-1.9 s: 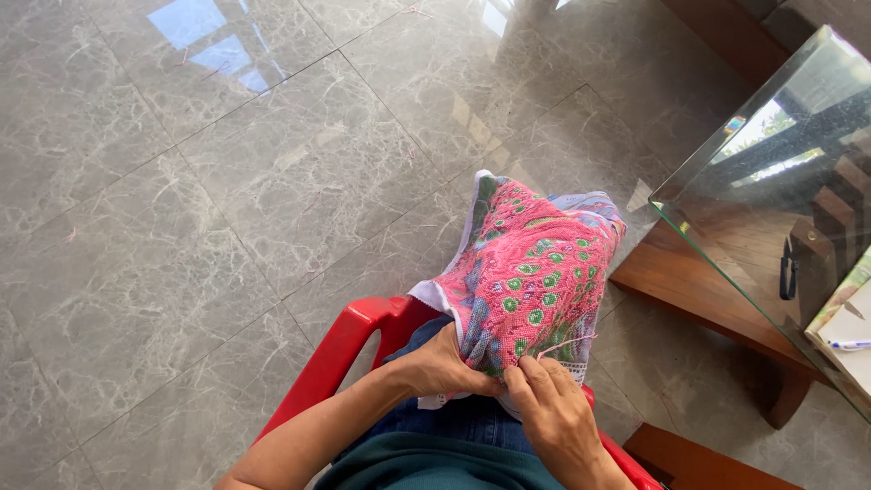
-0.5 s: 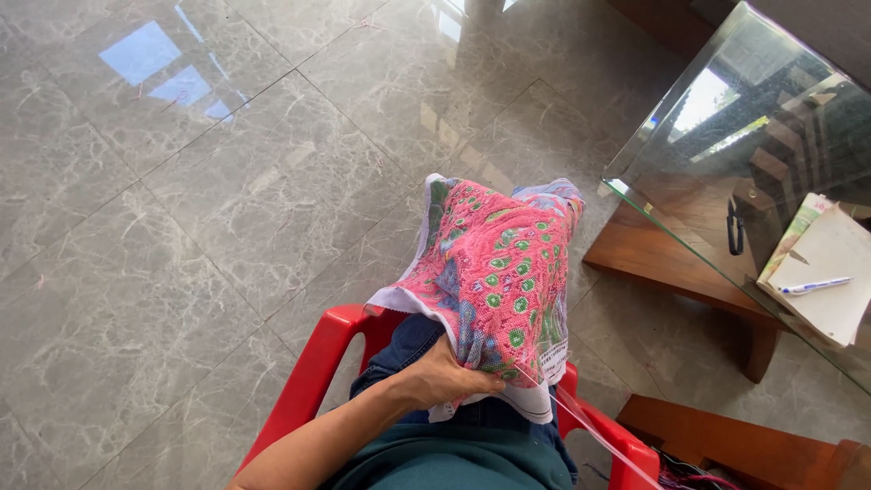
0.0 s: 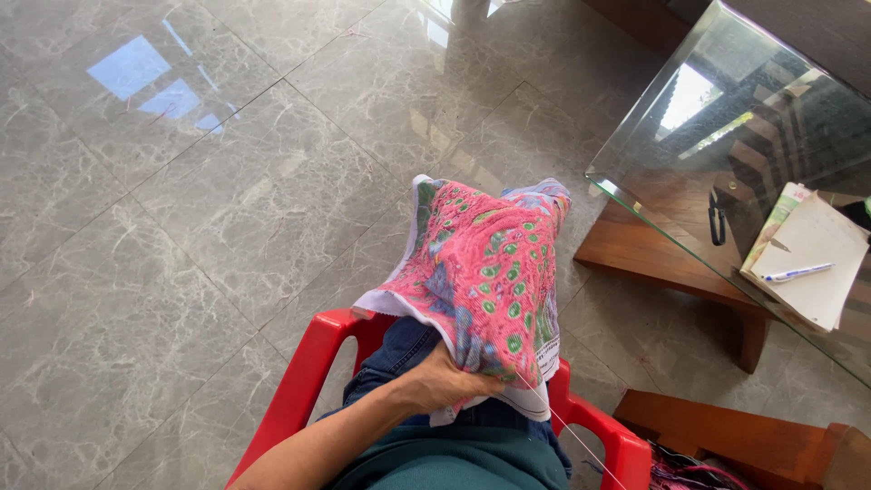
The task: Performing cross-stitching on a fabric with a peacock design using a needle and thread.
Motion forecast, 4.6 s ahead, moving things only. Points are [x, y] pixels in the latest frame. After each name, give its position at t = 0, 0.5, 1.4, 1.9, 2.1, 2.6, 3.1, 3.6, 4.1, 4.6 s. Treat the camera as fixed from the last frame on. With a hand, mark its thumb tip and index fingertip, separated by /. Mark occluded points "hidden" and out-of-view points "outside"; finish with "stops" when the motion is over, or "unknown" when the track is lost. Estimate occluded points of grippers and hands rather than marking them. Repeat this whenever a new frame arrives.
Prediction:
pink peacock cross-stitch fabric: [483, 282] [497, 277] [491, 270] [487, 269] [489, 268] [485, 269] [485, 269] [486, 268] stops
needle with pink thread: hidden hidden [558, 359] [559, 358] [559, 357] [559, 357] [559, 351] [547, 347] [541, 346] [533, 348]
left hand: [503, 384]/[504, 344] [549, 356]/[532, 367] [540, 360]/[540, 344] [548, 359]/[548, 344] [549, 359]/[548, 346] [549, 360]/[544, 342] [547, 349]/[539, 330] [534, 350]/[538, 350] [533, 348]/[535, 348] [526, 349]/[524, 346]

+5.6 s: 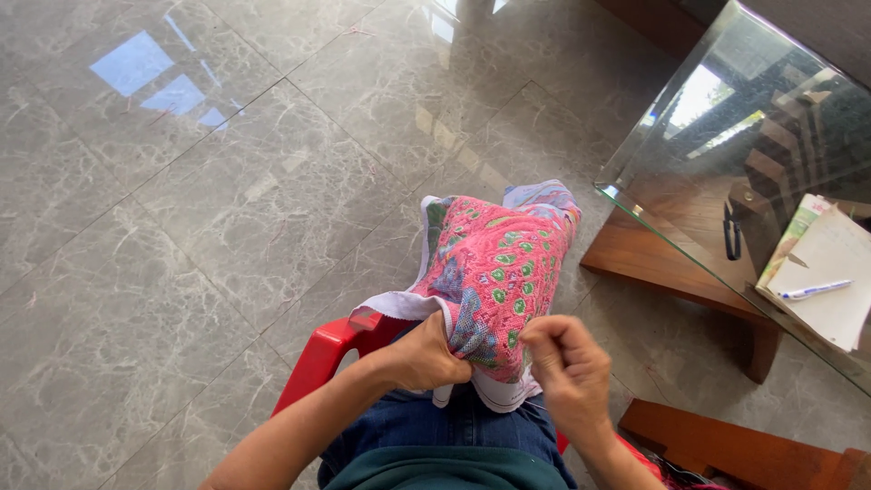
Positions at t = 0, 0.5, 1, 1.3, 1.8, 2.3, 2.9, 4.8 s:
needle with pink thread: [521, 336] [599, 365] [664, 389] [482, 361] [470, 344] [469, 345] [471, 346] hidden
left hand: [466, 366]/[483, 352] [436, 355]/[455, 317] [453, 353]/[462, 312] [455, 352]/[462, 328] [455, 351]/[466, 330] [457, 353]/[466, 331] [465, 354]/[471, 332] [547, 380]/[543, 364]

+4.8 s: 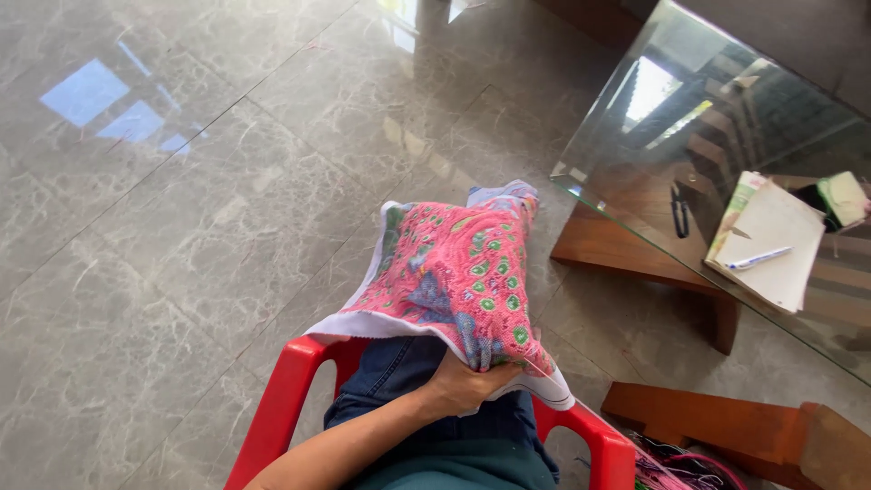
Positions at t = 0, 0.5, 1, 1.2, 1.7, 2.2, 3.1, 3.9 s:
needle with pink thread: hidden hidden hidden [557, 371] [551, 363] [549, 361] [539, 362] [522, 363]
left hand: [516, 367]/[511, 352] [524, 375]/[509, 357] [533, 361]/[524, 357] [536, 365]/[522, 365] [535, 366]/[520, 371] [538, 365]/[512, 391] [527, 353]/[528, 351] [514, 356]/[507, 356]

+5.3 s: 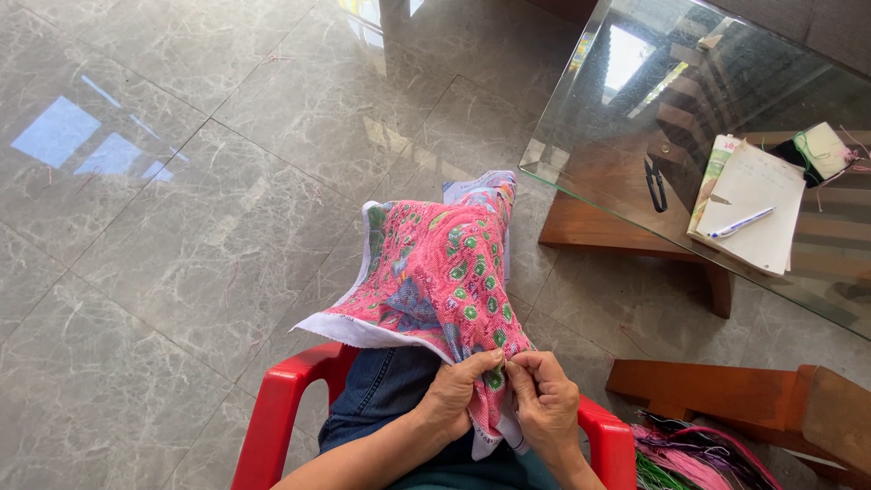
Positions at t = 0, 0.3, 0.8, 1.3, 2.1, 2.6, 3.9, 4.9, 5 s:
pink peacock cross-stitch fabric: [441, 280] [442, 280] [440, 281] [439, 286] [426, 289] [432, 287] [435, 291] [420, 284] [420, 284]
needle with pink thread: [506, 361] [499, 362] [498, 372] [479, 361] [529, 274] hidden hidden [411, 352] [412, 353]
left hand: [501, 353]/[496, 352] [495, 358]/[492, 355] [490, 358]/[490, 340] [473, 377]/[460, 359] [391, 382]/[412, 334] [383, 370]/[399, 326] [386, 366]/[400, 319] [400, 364]/[413, 336] [400, 364]/[414, 336]
right hand: [509, 368]/[508, 368] [504, 368]/[510, 369] [503, 380]/[504, 373] [480, 366]/[489, 350] [547, 238]/[540, 252] unknown

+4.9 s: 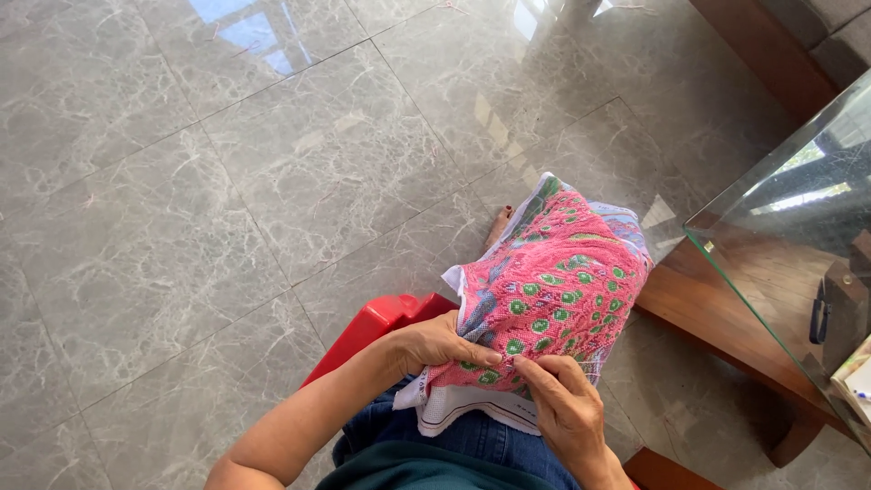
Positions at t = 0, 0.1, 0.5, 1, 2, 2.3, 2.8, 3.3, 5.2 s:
pink peacock cross-stitch fabric: [547, 297] [546, 297] [547, 297] [549, 298] [548, 298] [549, 297] [551, 300] [547, 305] [556, 324]
needle with pink thread: [513, 358] [514, 359] [514, 359] [512, 362] [514, 360] [511, 362] [517, 370] [511, 408] hidden
left hand: [499, 364]/[511, 341] [499, 364]/[511, 341] [499, 363]/[512, 341] [499, 373]/[515, 338] [503, 366]/[511, 346] [505, 363]/[502, 352] [503, 382]/[528, 350] [497, 408]/[523, 361] [525, 410]/[539, 361]
right hand: [527, 375]/[520, 357] [527, 376]/[520, 359] [526, 376]/[518, 359] [524, 373]/[513, 362] [521, 364]/[515, 365] [518, 365]/[513, 365] [525, 373]/[522, 371] [497, 435]/[505, 432] unknown

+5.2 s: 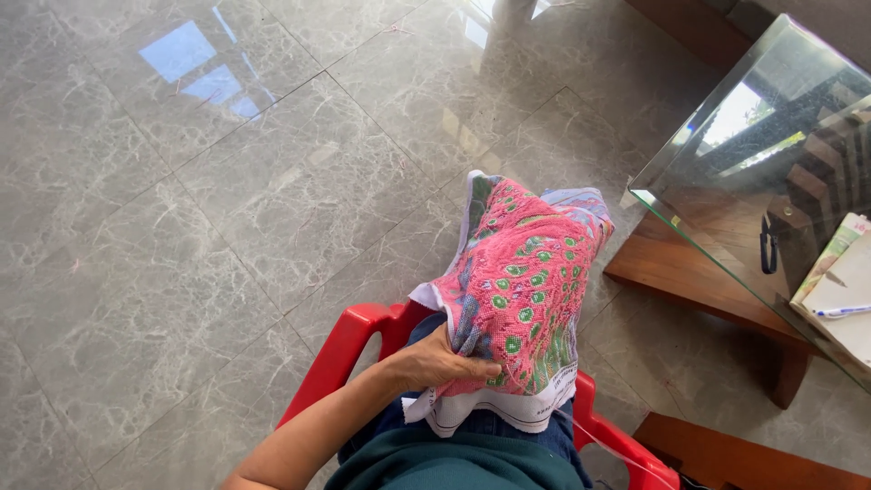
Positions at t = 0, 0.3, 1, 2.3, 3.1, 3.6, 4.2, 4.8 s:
pink peacock cross-stitch fabric: [517, 293] [522, 289] [525, 281] stops
needle with pink thread: hidden [606, 391] [586, 376] [594, 372] [593, 369] [587, 368] [586, 369] [580, 368]
left hand: [498, 373]/[510, 330] [529, 367]/[531, 335] [564, 363]/[568, 358] [584, 380]/[581, 369] [574, 375]/[569, 365] [570, 360]/[567, 358] [570, 361]/[569, 355] [564, 363]/[563, 361]

